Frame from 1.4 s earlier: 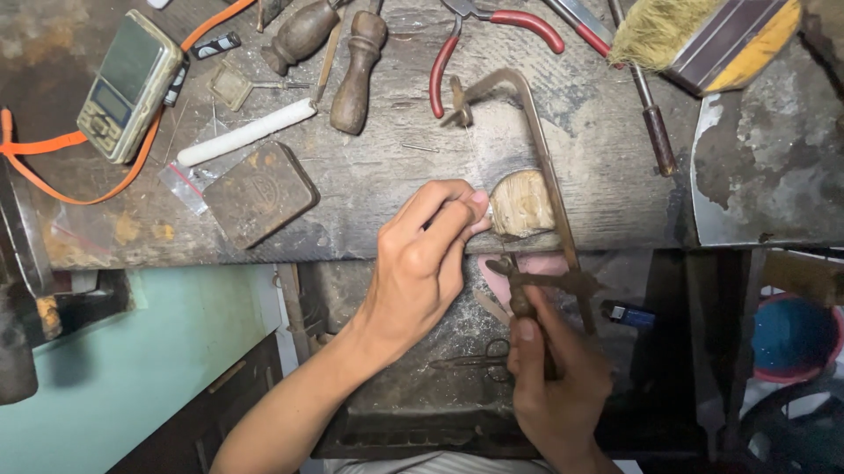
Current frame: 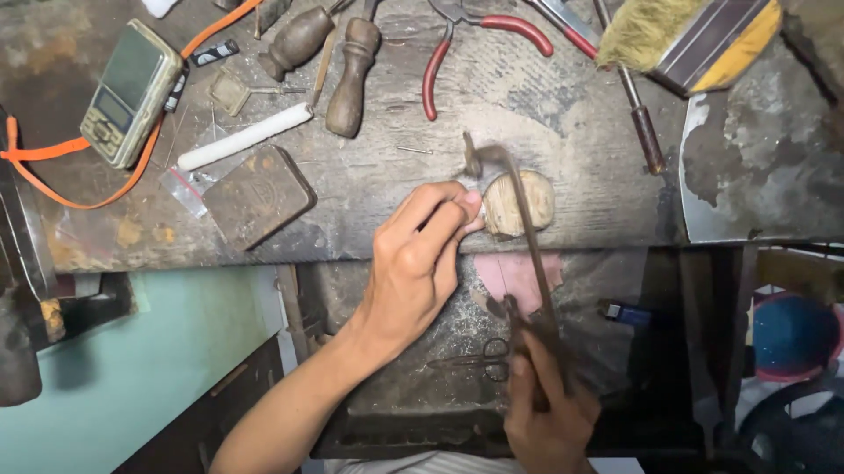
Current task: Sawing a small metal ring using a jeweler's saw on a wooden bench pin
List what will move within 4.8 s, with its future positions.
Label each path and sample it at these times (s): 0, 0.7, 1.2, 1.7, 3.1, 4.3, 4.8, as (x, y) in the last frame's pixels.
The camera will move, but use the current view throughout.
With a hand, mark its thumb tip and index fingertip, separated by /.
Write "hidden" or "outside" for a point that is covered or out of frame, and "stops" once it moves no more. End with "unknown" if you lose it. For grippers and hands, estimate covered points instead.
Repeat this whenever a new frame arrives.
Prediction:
jeweler's saw: (534, 250) (527, 226) (533, 245) (528, 226) (521, 224) (524, 220) (532, 243)
right hand: (522, 359)/(526, 335) (511, 337)/(522, 310) (535, 369)/(540, 344) (516, 336)/(523, 309) (518, 336)/(521, 303) (519, 333)/(526, 305) (529, 352)/(532, 327)

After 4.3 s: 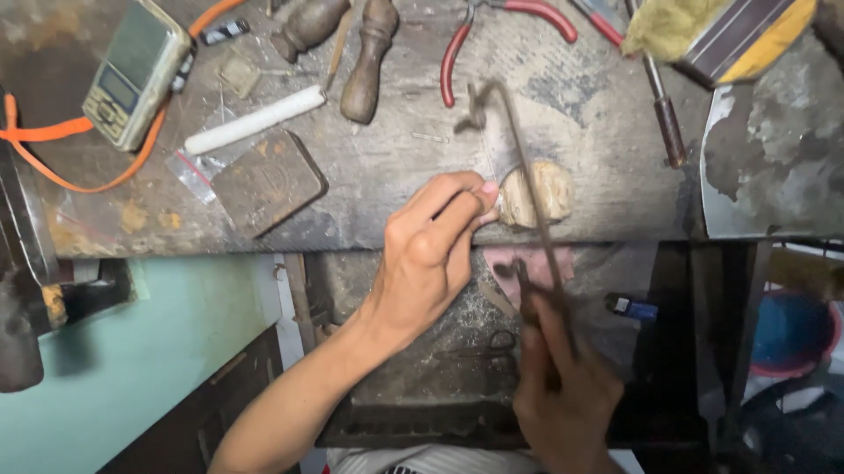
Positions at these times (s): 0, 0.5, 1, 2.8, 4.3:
jeweler's saw: (538, 213) (545, 237) (544, 243) (589, 230) (516, 222)
small silver ring: (498, 203) (497, 201) (498, 200) (494, 206) (490, 181)
left hand: (488, 200)/(487, 207) (484, 200)/(483, 213) (484, 200)/(484, 213) (484, 210)/(492, 192) (482, 187)/(488, 178)
right hand: (530, 328)/(539, 299) (540, 347)/(544, 322) (536, 353)/(541, 326) (568, 326)/(546, 329) (531, 308)/(539, 272)

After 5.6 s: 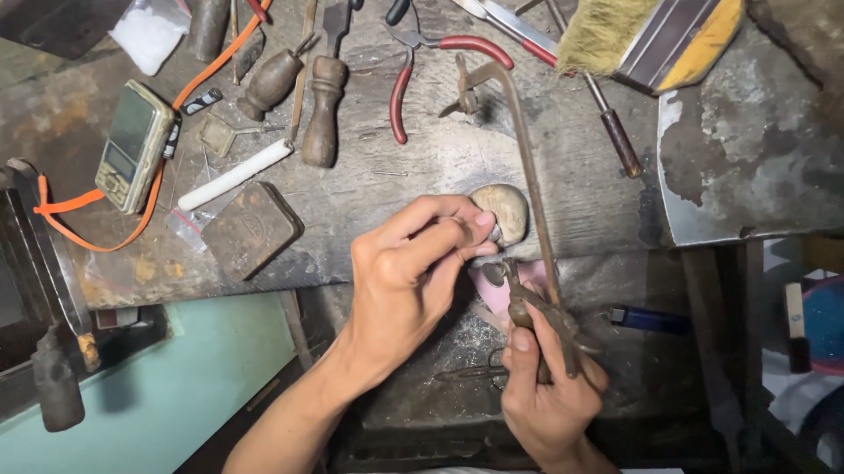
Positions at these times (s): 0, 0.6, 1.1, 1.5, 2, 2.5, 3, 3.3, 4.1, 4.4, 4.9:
jeweler's saw: (539, 221) (514, 232) (510, 231) (510, 235) (523, 273) (533, 244) (531, 220) (552, 205) (594, 262) (553, 207) (557, 232)
left hand: (486, 234)/(474, 250) (484, 235)/(477, 243) (484, 234)/(474, 245) (485, 235)/(477, 241) (488, 232)/(480, 236) (477, 235)/(474, 231) (466, 231)/(476, 227) stops
right hand: (524, 330)/(527, 307) (524, 326)/(526, 327) (526, 326)/(530, 318) (527, 327)/(534, 311) (539, 358)/(552, 344) (558, 336)/(562, 323) (544, 310)/(535, 285) (544, 313)/(540, 295) (579, 360)/(579, 346) (548, 318)/(543, 295) (550, 332)/(547, 311)

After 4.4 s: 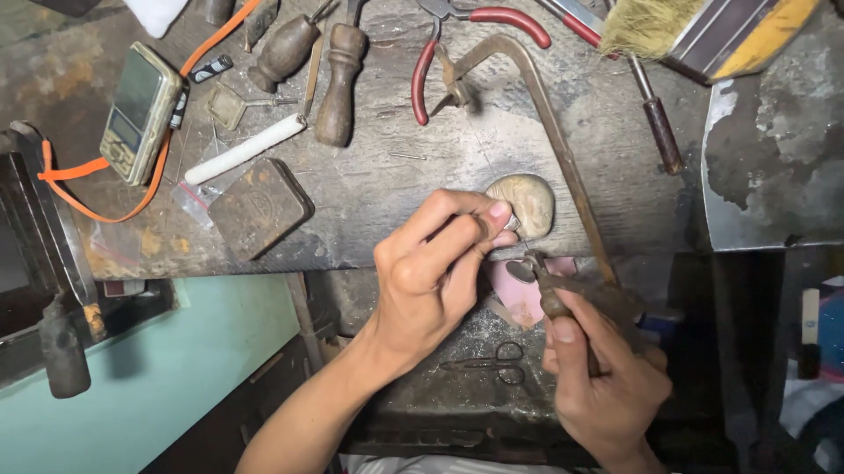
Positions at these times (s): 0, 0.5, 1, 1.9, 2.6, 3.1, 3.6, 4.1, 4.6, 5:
jeweler's saw: (580, 201) (582, 228) (577, 265) (542, 211) (587, 263) (561, 234) (560, 242) (569, 277) (560, 241) (582, 256)
left hand: (497, 226)/(503, 218) (496, 225)/(505, 222) (498, 224)/(502, 225) (501, 224)/(504, 226) (502, 223)/(497, 232) (497, 222)/(500, 227) (498, 221)/(499, 232) (493, 219)/(496, 235) (497, 221)/(491, 244) (501, 222)/(492, 231)
right hand: (567, 319)/(563, 294) (567, 333)/(565, 310) (581, 352)/(570, 338) (557, 327)/(559, 315) (591, 362)/(586, 336) (578, 345)/(568, 324) (573, 342)/(570, 335) (589, 361)/(581, 338) (576, 344)/(574, 326) (596, 364)/(594, 327)

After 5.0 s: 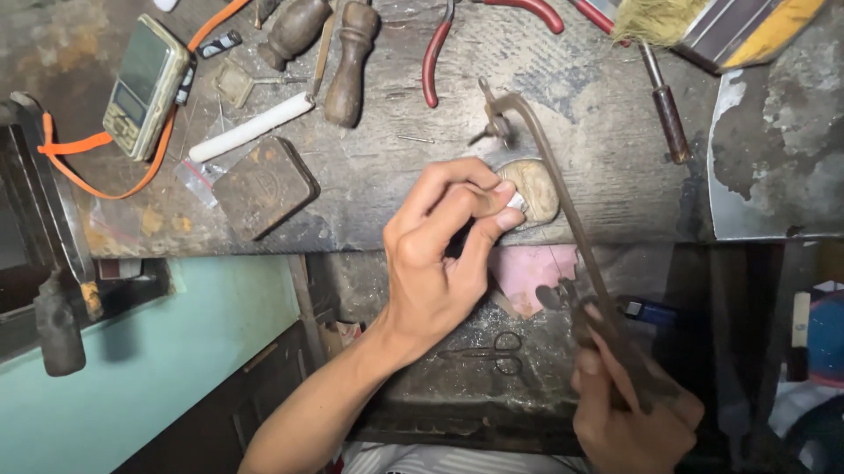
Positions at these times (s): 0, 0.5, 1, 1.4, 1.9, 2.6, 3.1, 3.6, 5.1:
jeweler's saw: (583, 246) (560, 221) (554, 262) (546, 248) (548, 242) (601, 274) (548, 229) (535, 222) (531, 218)
left hand: (507, 204)/(498, 213) (506, 205)/(505, 211) (505, 204)/(500, 221) (505, 203)/(502, 219) (503, 203)/(501, 219) (510, 202)/(513, 186) (503, 211)/(509, 208) (493, 209)/(505, 211) (503, 203)/(505, 214)
right hand: (594, 353)/(593, 317) (581, 333)/(575, 313) (580, 357)/(594, 347) (572, 350)/(586, 330) (569, 335)/(577, 325) (595, 371)/(596, 340) (580, 329)/(585, 324) (569, 323)/(574, 318) (580, 331)/(599, 319)

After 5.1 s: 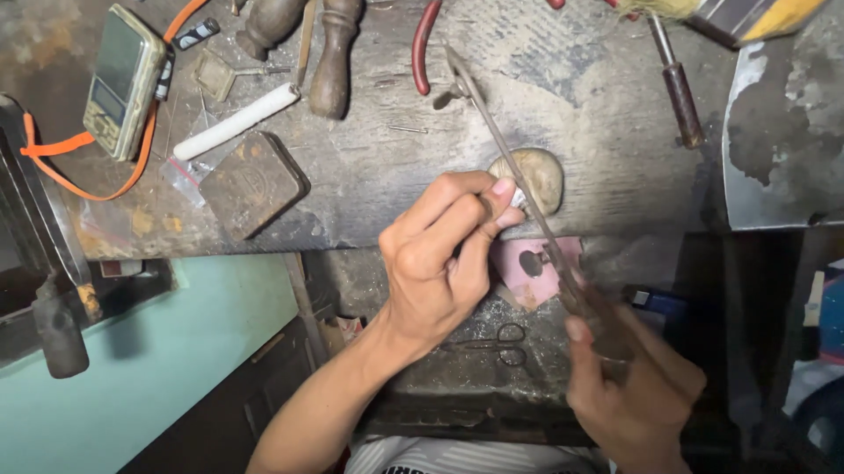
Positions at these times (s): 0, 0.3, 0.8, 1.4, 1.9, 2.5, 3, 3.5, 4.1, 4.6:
jeweler's saw: (534, 211) (545, 229) (547, 256) (556, 252) (539, 226) (538, 232) (530, 228) (533, 218) (553, 219) (552, 262)
right hand: (585, 328)/(605, 315) (587, 336)/(596, 327) (589, 339)/(596, 325) (600, 346)/(603, 332) (585, 322)/(590, 306) (589, 325)/(591, 308) (583, 314)/(589, 303) (576, 328)/(579, 312) (576, 331)/(592, 326) (575, 348)/(572, 344)

